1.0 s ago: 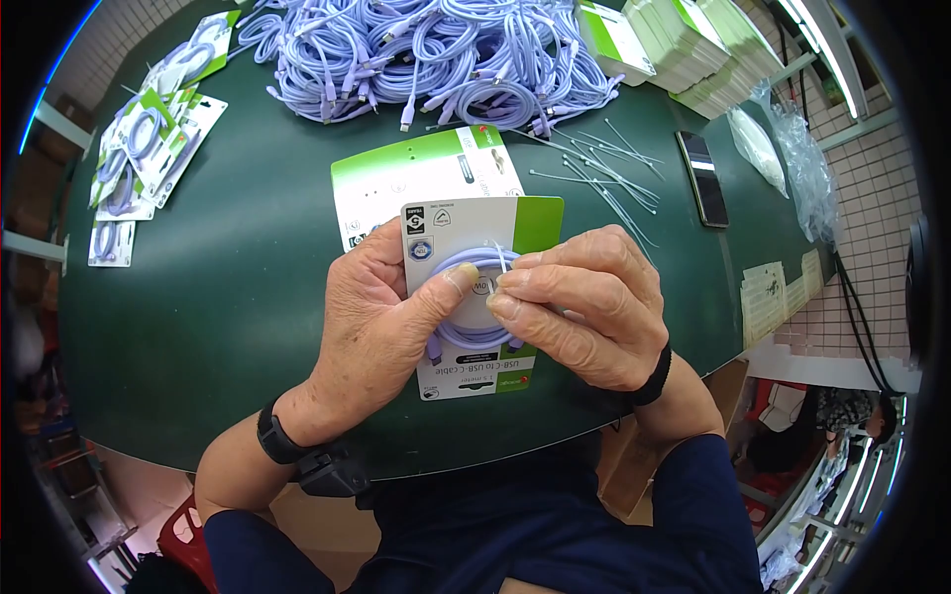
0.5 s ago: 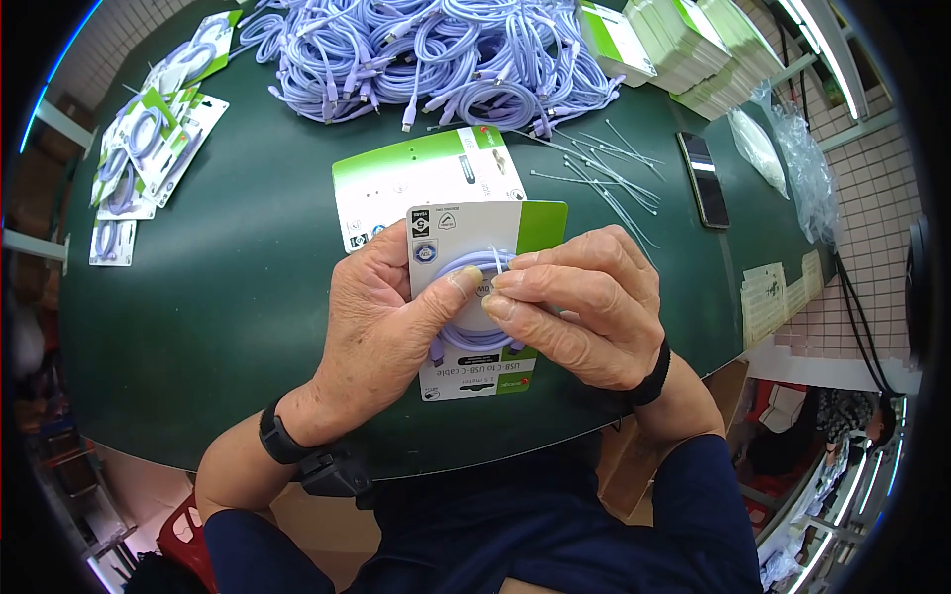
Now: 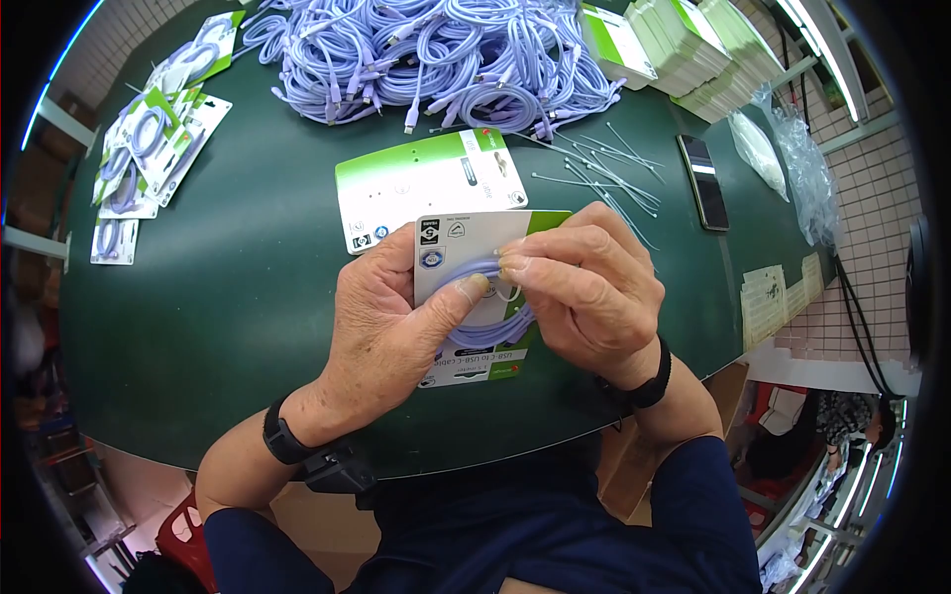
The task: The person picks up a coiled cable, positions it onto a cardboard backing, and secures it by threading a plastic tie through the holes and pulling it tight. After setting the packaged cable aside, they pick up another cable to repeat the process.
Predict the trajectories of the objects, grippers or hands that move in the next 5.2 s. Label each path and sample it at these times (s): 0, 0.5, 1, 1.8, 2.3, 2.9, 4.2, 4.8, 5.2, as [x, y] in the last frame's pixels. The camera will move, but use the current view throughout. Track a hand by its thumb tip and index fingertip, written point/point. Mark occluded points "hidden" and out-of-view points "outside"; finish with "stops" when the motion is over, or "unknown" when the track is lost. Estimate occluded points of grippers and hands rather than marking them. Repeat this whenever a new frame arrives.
green and white backing card: [481, 298] [476, 296] [469, 296] [474, 311] [471, 313] [468, 320] [444, 223] [452, 226] [459, 225]
coiled lavender cable: [480, 304] [476, 298] [476, 298] [478, 327] [476, 327] [474, 334] [448, 216] [451, 219] [461, 213]
white plastic zip tie: [505, 288] [492, 284] [492, 274] [525, 319] [509, 300] [521, 244] [484, 169] [469, 178] [479, 167]
left hand: [479, 279]/[482, 232] [474, 274]/[472, 228] [476, 278]/[478, 231] [512, 321]/[506, 264] [513, 318]/[505, 258] [509, 313]/[481, 272] [481, 290]/[495, 264] [476, 272]/[485, 247] [454, 221]/[446, 181]
right hand: [510, 271]/[507, 265] [513, 271]/[503, 269] [526, 263]/[525, 234] [540, 262]/[521, 268] [517, 219]/[528, 220] [538, 204]/[542, 217] [533, 228]/[499, 200] [511, 225]/[492, 208] [529, 206]/[501, 203]

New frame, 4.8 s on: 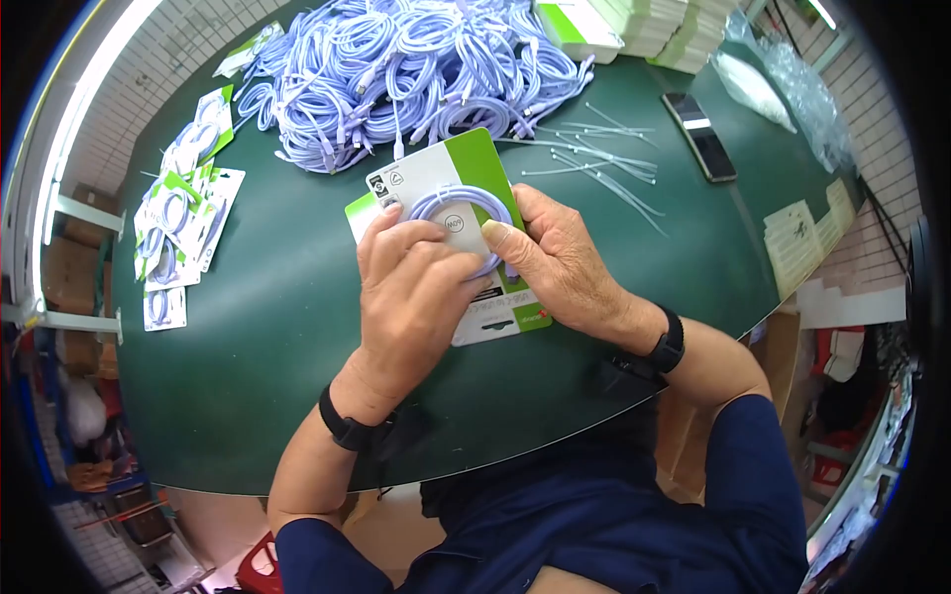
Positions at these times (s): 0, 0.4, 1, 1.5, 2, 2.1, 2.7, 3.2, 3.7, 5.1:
green and white backing card: [462, 238] [469, 235] [467, 242] [361, 275] [146, 239] stops
coiled lavender cable: [458, 232] [466, 225] [464, 234] [342, 263] [145, 243] stops
white plastic zip tie: [441, 196] [446, 185] [439, 199] [272, 263] hidden hidden hidden hidden hidden hidden
coiled lavender cable: [475, 117] [475, 117] [475, 117] [475, 117] [475, 117] [475, 117] [475, 117] [477, 98] [439, 48] [449, 222]
left hand: [470, 276]/[466, 252] [433, 237]/[426, 203] [432, 244]/[438, 218] [270, 303]/[272, 283] [173, 309]/[175, 305] [184, 302]/[185, 296] [381, 154]/[384, 133] [485, 102]/[490, 89] [432, 21]/[441, 23] [418, 225]/[440, 188]
right hand: [484, 228]/[473, 216] [495, 208]/[479, 210] [492, 225]/[478, 227] [488, 241]/[476, 246] [484, 256]/[475, 260] [483, 256]/[475, 260] [494, 240]/[484, 243] [495, 238]/[489, 243] [494, 244]/[489, 249] [502, 223]/[472, 227]

